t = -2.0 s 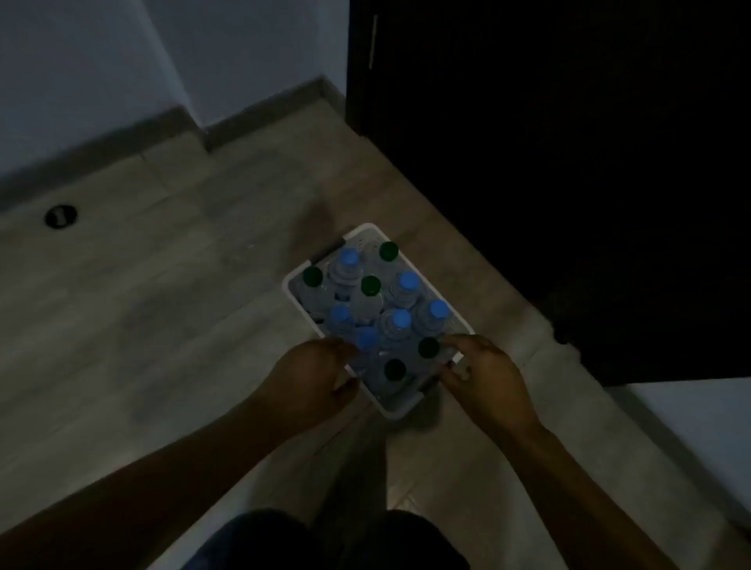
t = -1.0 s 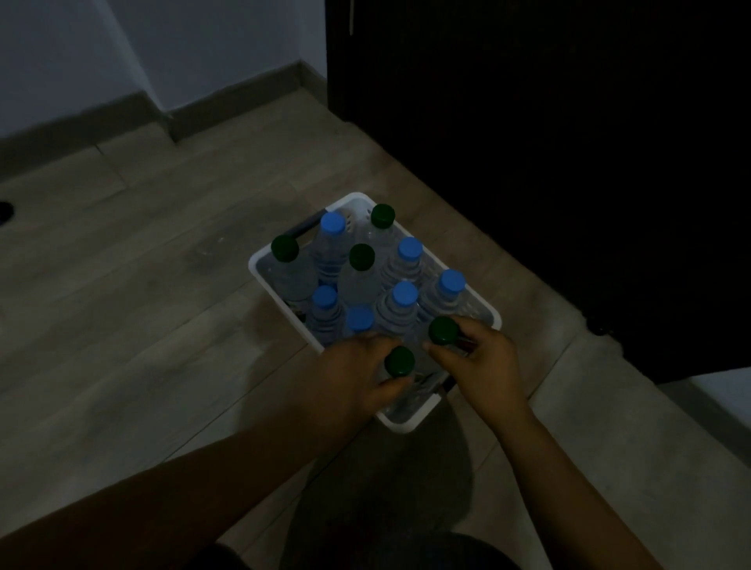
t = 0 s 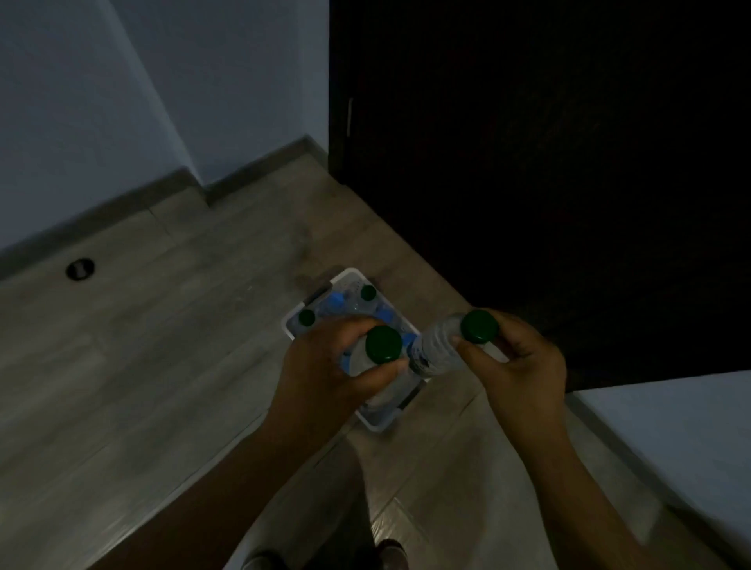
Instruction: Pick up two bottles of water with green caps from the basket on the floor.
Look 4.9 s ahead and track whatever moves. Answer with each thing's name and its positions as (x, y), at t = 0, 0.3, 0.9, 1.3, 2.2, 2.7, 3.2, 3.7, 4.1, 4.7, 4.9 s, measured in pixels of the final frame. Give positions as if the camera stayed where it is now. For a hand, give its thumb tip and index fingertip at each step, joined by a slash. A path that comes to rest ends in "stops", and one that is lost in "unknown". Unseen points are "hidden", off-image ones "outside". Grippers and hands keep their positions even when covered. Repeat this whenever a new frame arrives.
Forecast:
green-capped water bottle: (444, 344) outside hidden hidden hidden hidden hidden hidden hidden hidden hidden

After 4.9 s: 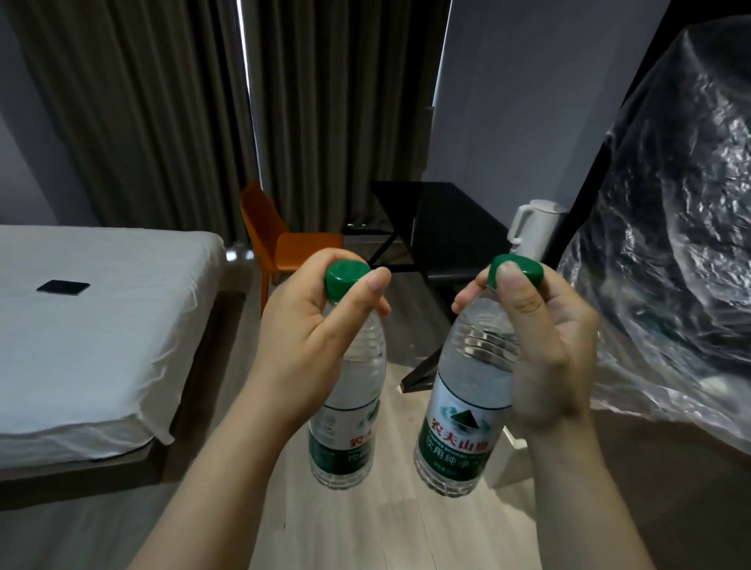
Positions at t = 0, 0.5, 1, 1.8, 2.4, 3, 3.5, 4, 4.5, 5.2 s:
green-capped water bottle: (347, 382) (389, 223) (366, 168) (374, 137) (370, 126) (373, 125) (392, 130) (401, 142) (405, 155) (406, 156)
green-capped water bottle: (472, 382) (455, 206) (405, 159) (399, 132) (390, 124) (389, 123) (406, 124) (414, 135) (414, 146) (415, 152)
left hand: (377, 269)/(378, 287) (401, 163)/(398, 181) (376, 134)/(377, 149) (383, 117)/(381, 128) (380, 116)/(379, 124) (383, 121)/(382, 125) (401, 129)/(399, 131) (408, 141)/(409, 144) (411, 157)/(412, 157) (411, 160)/(414, 158)
right hand: (506, 264)/(476, 286) (467, 159)/(453, 176) (417, 135)/(410, 148) (406, 119)/(403, 129) (399, 118)/(397, 125) (400, 125)/(399, 128) (414, 127)/(414, 129) (419, 140)/(420, 145) (419, 156)/(420, 154) (421, 159)/(423, 158)

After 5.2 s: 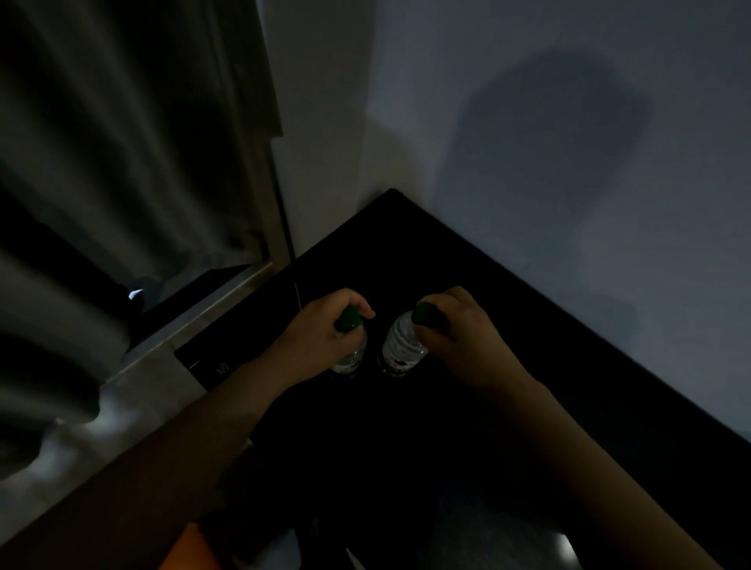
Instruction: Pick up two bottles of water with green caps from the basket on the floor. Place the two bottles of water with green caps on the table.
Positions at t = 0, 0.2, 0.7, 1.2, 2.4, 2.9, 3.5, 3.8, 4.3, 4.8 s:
green-capped water bottle: (405, 342) (404, 342) (406, 343) (418, 324) hidden hidden hidden hidden hidden hidden
left hand: (361, 327)/(371, 314) (361, 331)/(375, 312) (361, 328)/(367, 312) (458, 389)/(461, 360) outside unknown
right hand: (417, 324)/(416, 305) (416, 324)/(414, 304) (422, 335)/(429, 300) (509, 440)/(512, 413) outside unknown

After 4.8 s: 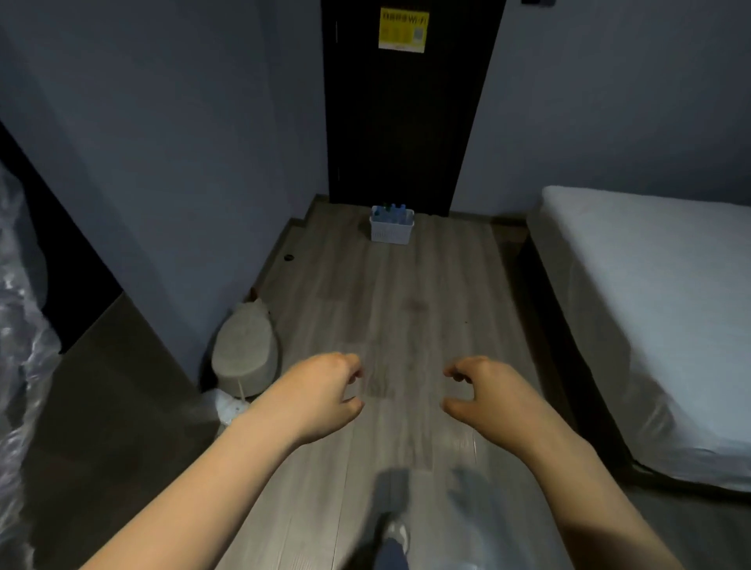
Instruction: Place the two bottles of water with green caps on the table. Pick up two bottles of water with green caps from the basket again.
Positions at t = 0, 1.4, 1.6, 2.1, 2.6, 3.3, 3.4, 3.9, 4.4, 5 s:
left hand: (365, 390)/(364, 367) (407, 151)/(404, 150) (412, 137)/(409, 135) (418, 123)/(415, 123) (405, 105)/(403, 105) (396, 107)/(393, 108) (395, 111)/(390, 111) (387, 143)/(380, 145) (381, 190)/(376, 190) (380, 213)/(375, 212)
right hand: (441, 396)/(441, 362) (435, 159)/(435, 153) (439, 144)/(437, 139) (441, 125)/(438, 122) (424, 111)/(422, 108) (414, 110)/(410, 110) (412, 113)/(407, 113) (401, 143)/(398, 143) (393, 185)/(390, 184) (387, 210)/(384, 207)

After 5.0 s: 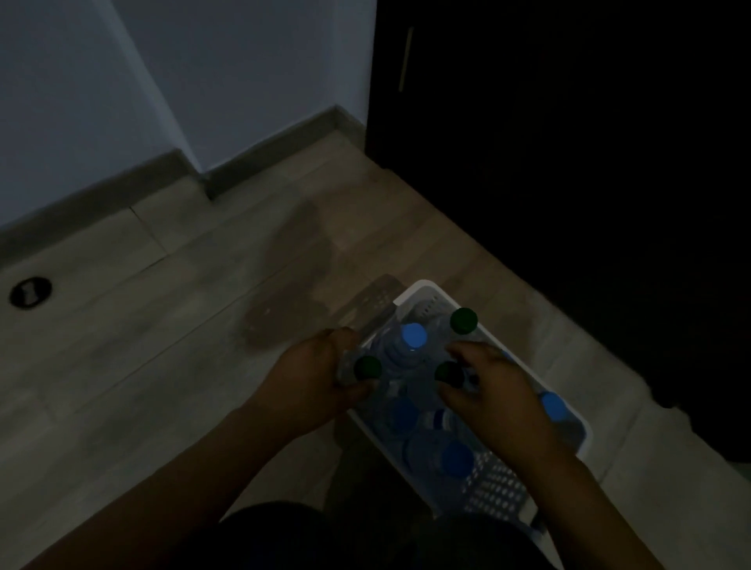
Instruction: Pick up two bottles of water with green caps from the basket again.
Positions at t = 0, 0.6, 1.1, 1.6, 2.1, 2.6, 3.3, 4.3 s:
green-capped water bottle: (368, 384) (368, 385) (369, 384) (375, 344) hidden hidden hidden hidden
green-capped water bottle: (437, 388) (435, 388) (442, 383) (483, 350) hidden hidden hidden hidden
left hand: (375, 385)/(364, 359) (381, 388)/(376, 365) (386, 388)/(382, 356) (401, 355)/(401, 308) unknown
right hand: (435, 382)/(442, 347) (435, 391)/(439, 371) (441, 384)/(449, 365) (492, 347)/(499, 315) unknown

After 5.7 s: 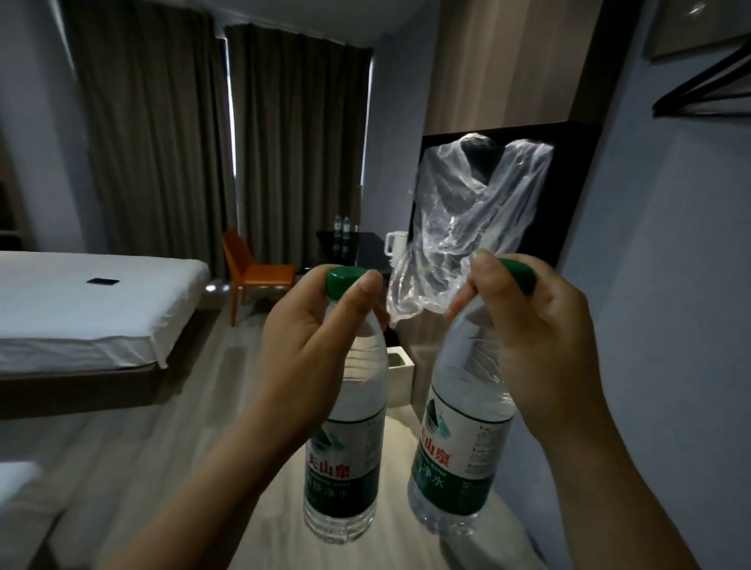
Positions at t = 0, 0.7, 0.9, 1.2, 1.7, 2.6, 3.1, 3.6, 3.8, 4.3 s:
green-capped water bottle: (346, 411) (319, 273) (285, 242) (268, 221) (283, 201) (279, 189) stops
green-capped water bottle: (467, 405) (371, 266) (333, 242) (305, 220) (311, 203) (298, 189) (295, 192) stops
left hand: (368, 279)/(381, 297) (325, 211)/(329, 229) (290, 190)/(296, 205) (274, 180)/(281, 194) (290, 170)/(293, 180) (284, 169)/(287, 176) (281, 173)/(283, 179) (285, 179)/(286, 185) stops
right hand: (481, 257)/(464, 296) (369, 201)/(365, 219) (332, 187)/(330, 203) (307, 176)/(305, 189) (311, 171)/(309, 181) (299, 168)/(298, 176) (297, 174)/(296, 182) (302, 180)/(301, 186) stops

